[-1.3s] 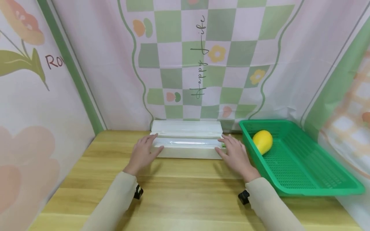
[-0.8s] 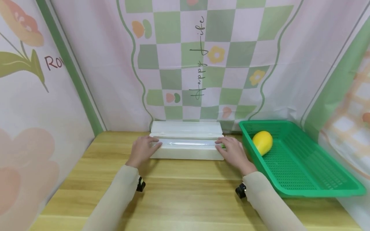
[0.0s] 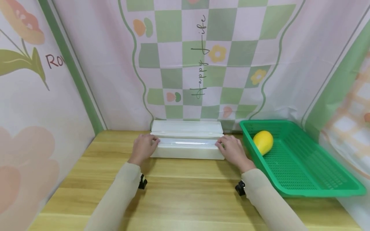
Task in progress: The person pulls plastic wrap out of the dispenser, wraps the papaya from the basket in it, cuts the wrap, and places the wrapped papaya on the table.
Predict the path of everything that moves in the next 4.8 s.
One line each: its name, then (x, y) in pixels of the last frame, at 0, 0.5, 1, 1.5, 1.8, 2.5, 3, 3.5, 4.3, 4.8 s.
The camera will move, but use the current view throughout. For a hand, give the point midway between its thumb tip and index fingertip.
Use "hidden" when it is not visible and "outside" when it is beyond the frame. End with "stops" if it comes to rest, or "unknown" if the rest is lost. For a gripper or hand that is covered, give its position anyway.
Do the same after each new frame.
clear plastic wrap sheet: (187, 144) (188, 144) (188, 142) (188, 141) (188, 140) (188, 138) (188, 136) (188, 133) (189, 129) (189, 126)
left hand: (167, 140) (167, 144) (166, 141) (165, 138) (166, 136) (164, 132) (163, 128) (162, 122) (160, 113) (157, 107)
right hand: (224, 144) (224, 145) (224, 143) (226, 140) (227, 138) (228, 134) (229, 130) (231, 126) (235, 117) (235, 109)

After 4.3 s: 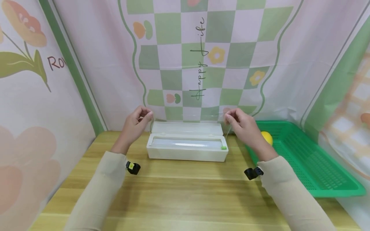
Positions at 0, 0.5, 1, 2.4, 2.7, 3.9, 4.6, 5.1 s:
clear plastic wrap sheet: (188, 129) (188, 126) (188, 123) (189, 117) (189, 118) (188, 141) (187, 160) (185, 172)
left hand: (160, 114) (157, 108) (155, 101) (151, 89) (149, 92) (148, 131) (151, 166) (152, 197)
right hand: (234, 118) (234, 110) (236, 103) (243, 89) (245, 93) (244, 138) (237, 164) (232, 192)

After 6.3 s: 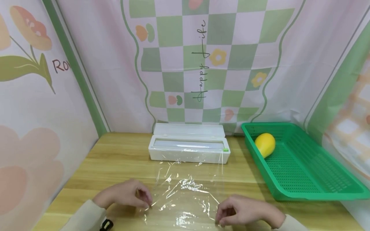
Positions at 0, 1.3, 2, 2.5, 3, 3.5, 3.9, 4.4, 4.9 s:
left hand: (157, 206) (159, 199) stops
right hand: (227, 223) (232, 186) (263, 138) (276, 130) (284, 135) (279, 142) (270, 144) (271, 145) (273, 141)

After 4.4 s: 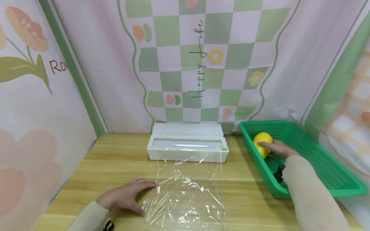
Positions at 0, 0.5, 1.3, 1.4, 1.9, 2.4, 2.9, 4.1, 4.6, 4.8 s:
yellow papaya: (263, 144) (264, 142) (263, 133) (262, 132) (248, 133) (228, 144) (209, 161) (187, 194) stops
right hand: (269, 144) (271, 140) (273, 125) (272, 124) (258, 126) (236, 139) (215, 158) (194, 189) stops

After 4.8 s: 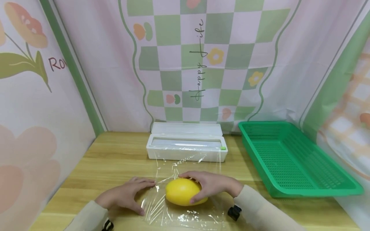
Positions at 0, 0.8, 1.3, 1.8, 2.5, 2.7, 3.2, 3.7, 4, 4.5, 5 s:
yellow papaya: (186, 192) (185, 193) (186, 193) (186, 193) (186, 193) (186, 193) (186, 193) (186, 192) (185, 190) (185, 187) (184, 178)
clear plastic wrap sheet: (186, 189) (186, 189) (186, 189) (186, 189) (186, 189) (186, 188) (186, 183) (187, 182) (187, 180) (187, 178) (187, 175)
left hand: (159, 197) (158, 197) (155, 209) (156, 210) (153, 220) (153, 217) (156, 205) (162, 191) (165, 188) (168, 183) (169, 173)
right hand: (192, 189) (195, 187) (210, 187) (224, 213) (228, 225) (227, 223) (229, 211) (226, 199) (224, 199) (220, 191) (214, 176)

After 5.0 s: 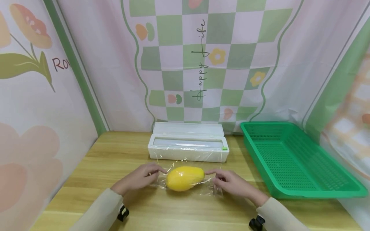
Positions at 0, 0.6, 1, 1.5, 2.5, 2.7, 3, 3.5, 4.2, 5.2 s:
yellow papaya: (185, 178) (185, 176) (186, 179) (187, 180) (187, 178) (187, 177) (187, 177) (187, 175) (188, 169) (187, 163)
clear plastic wrap sheet: (188, 175) (188, 173) (187, 175) (189, 176) (189, 174) (189, 174) (187, 173) (187, 171) (188, 166) (187, 161)
left hand: (171, 173) (173, 169) (175, 171) (177, 170) (186, 177) (186, 178) (186, 179) (187, 174) (188, 169) (184, 162)
right hand: (216, 176) (212, 169) (211, 175) (213, 177) (221, 166) (215, 165) (202, 178) (203, 176) (204, 170) (203, 165)

